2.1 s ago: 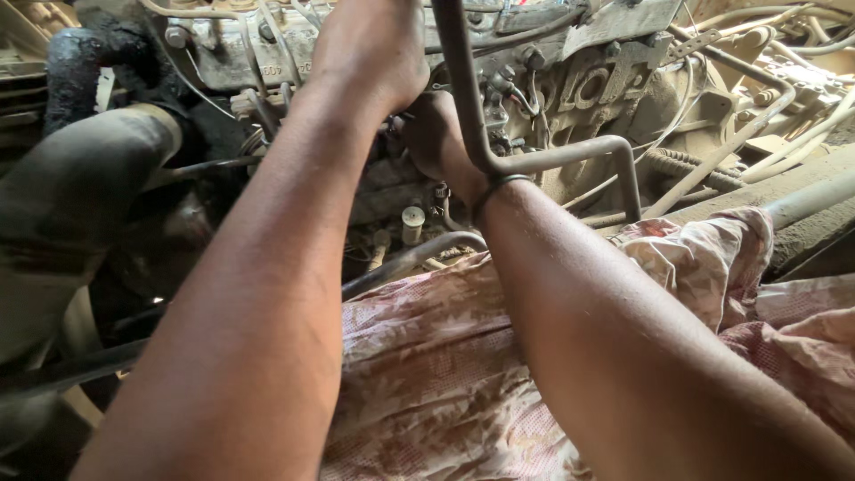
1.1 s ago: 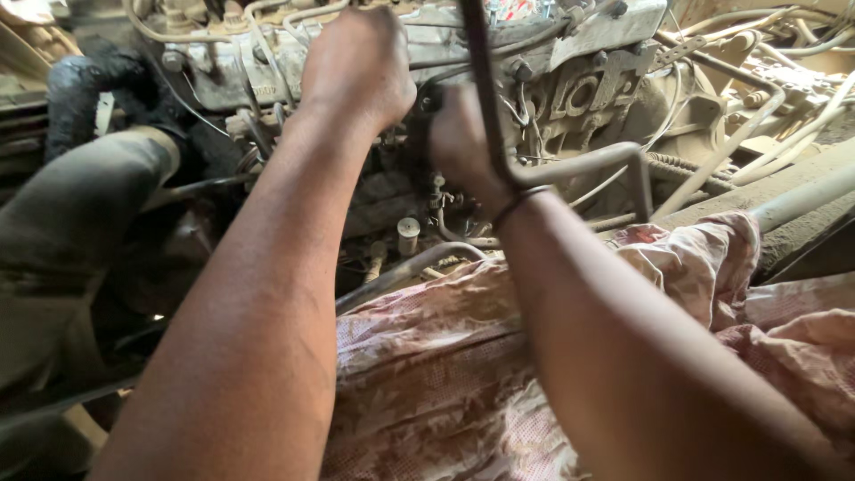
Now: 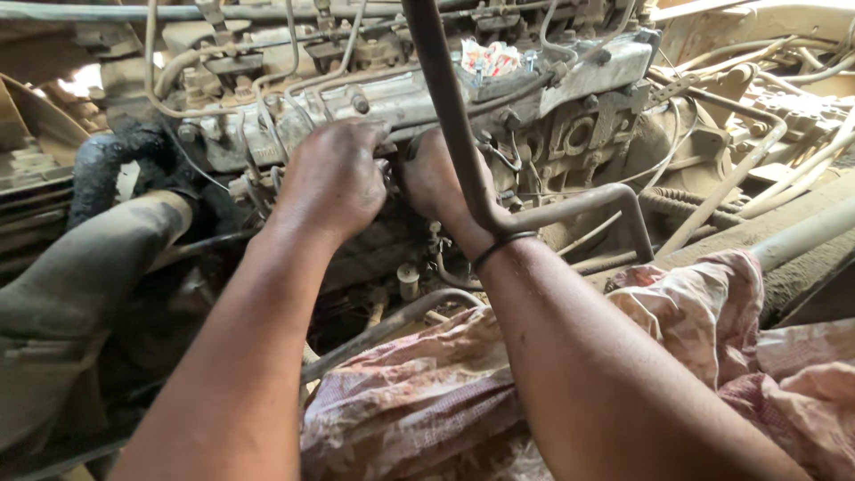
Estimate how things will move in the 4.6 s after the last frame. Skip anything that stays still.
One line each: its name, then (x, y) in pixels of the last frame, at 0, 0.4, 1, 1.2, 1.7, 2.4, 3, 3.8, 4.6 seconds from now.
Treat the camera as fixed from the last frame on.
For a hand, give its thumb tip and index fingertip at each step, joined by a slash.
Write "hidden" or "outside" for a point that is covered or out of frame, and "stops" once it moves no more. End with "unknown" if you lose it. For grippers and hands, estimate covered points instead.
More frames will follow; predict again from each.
left hand: (355, 155)/(377, 131) (324, 85)/(337, 81) (340, 121)/(329, 107) (342, 123)/(332, 112) (321, 122)/(321, 90) unknown
right hand: (398, 166)/(414, 169) (382, 174)/(397, 173) (365, 182)/(350, 175) (358, 188)/(353, 185) (355, 187)/(364, 184) (352, 185)/(355, 187) (350, 186)/(358, 177) (347, 187)/(354, 181) (356, 183)/(362, 180)

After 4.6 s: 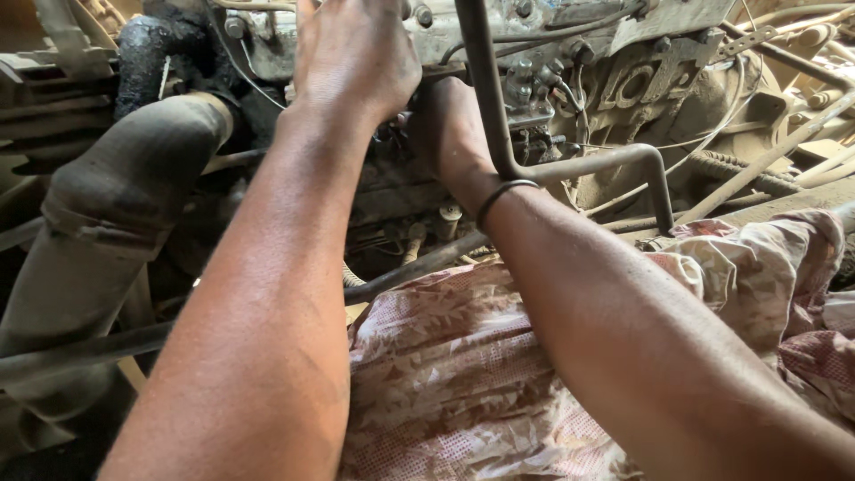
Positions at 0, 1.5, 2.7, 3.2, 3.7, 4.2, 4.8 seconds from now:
left hand: (382, 35)/outside (388, 23)/(365, 1) (377, 8)/(357, 10) (376, 10)/(360, 17) (379, 7)/(358, 12) (381, 1)/outside outside
right hand: (410, 113)/(416, 111) (412, 98)/(391, 90) (409, 111)/(403, 121) (389, 107)/(376, 105) (415, 95)/(403, 99) (406, 99)/(416, 103) (534, 7)/outside

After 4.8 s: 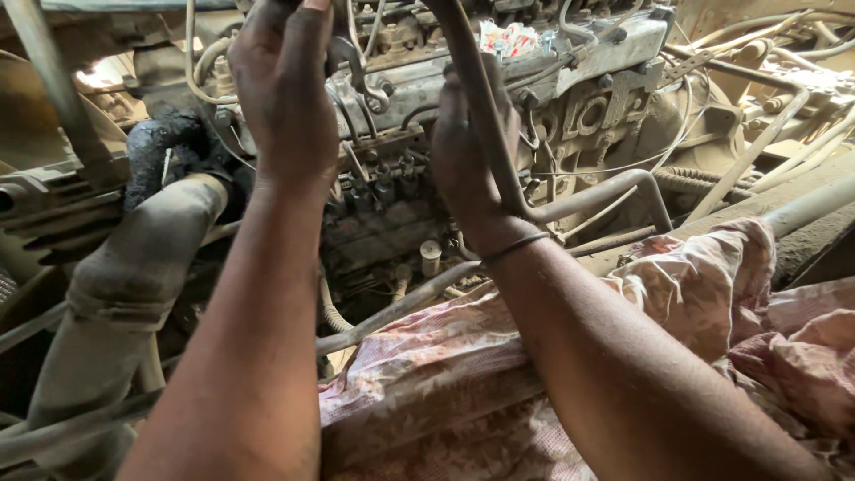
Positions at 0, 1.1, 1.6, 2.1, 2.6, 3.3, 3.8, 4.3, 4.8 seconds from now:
bent dark metal lever rod: (525, 216) (525, 216) (525, 216) (525, 216) (525, 216) (525, 216) (525, 216) (532, 147) (427, 102)
bunch of long steel spanners: (334, 56) (418, 105) (397, 98) (414, 116) (329, 78) (312, 96) (297, 91) (308, 100) (328, 119)
short open-ended steel spanner: hidden hidden (419, 138) (441, 138) (454, 94) (445, 99) (429, 184) (448, 143) (463, 149)
left hand: outside/(329, 17) (411, 143)/(421, 160) (394, 118)/(407, 132) (420, 138)/(420, 162) (324, 83)/(331, 95) (312, 114)/(312, 122) (283, 105)/(293, 106) (301, 108)/(303, 116) (319, 118)/(314, 102)
right hand: (457, 74)/(465, 57) (440, 94)/(446, 114) (421, 88)/(416, 113) (433, 100)/(427, 108) (442, 83)/(454, 83) (430, 71)/(425, 85) (405, 169)/(414, 180) (438, 107)/(434, 118) (452, 77)/(460, 117)

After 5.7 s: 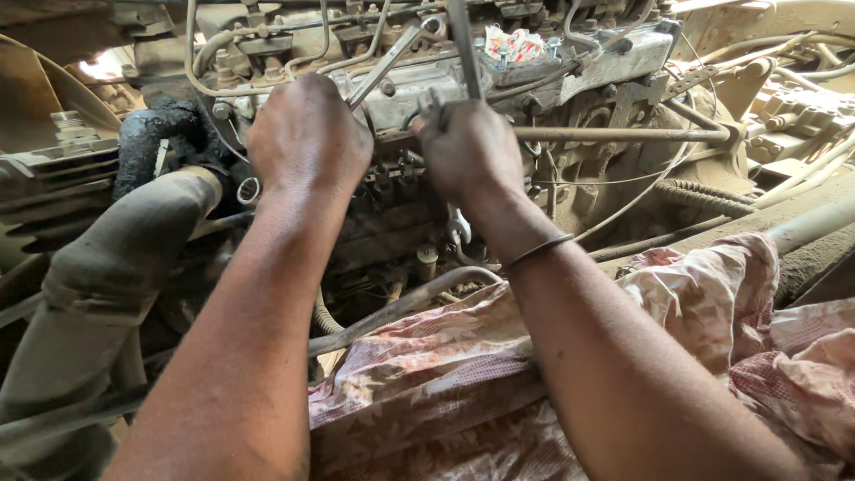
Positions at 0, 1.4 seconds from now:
short open-ended steel spanner: (445, 171) (421, 210)
right hand: (415, 119)/(434, 135) (427, 218)/(430, 210)

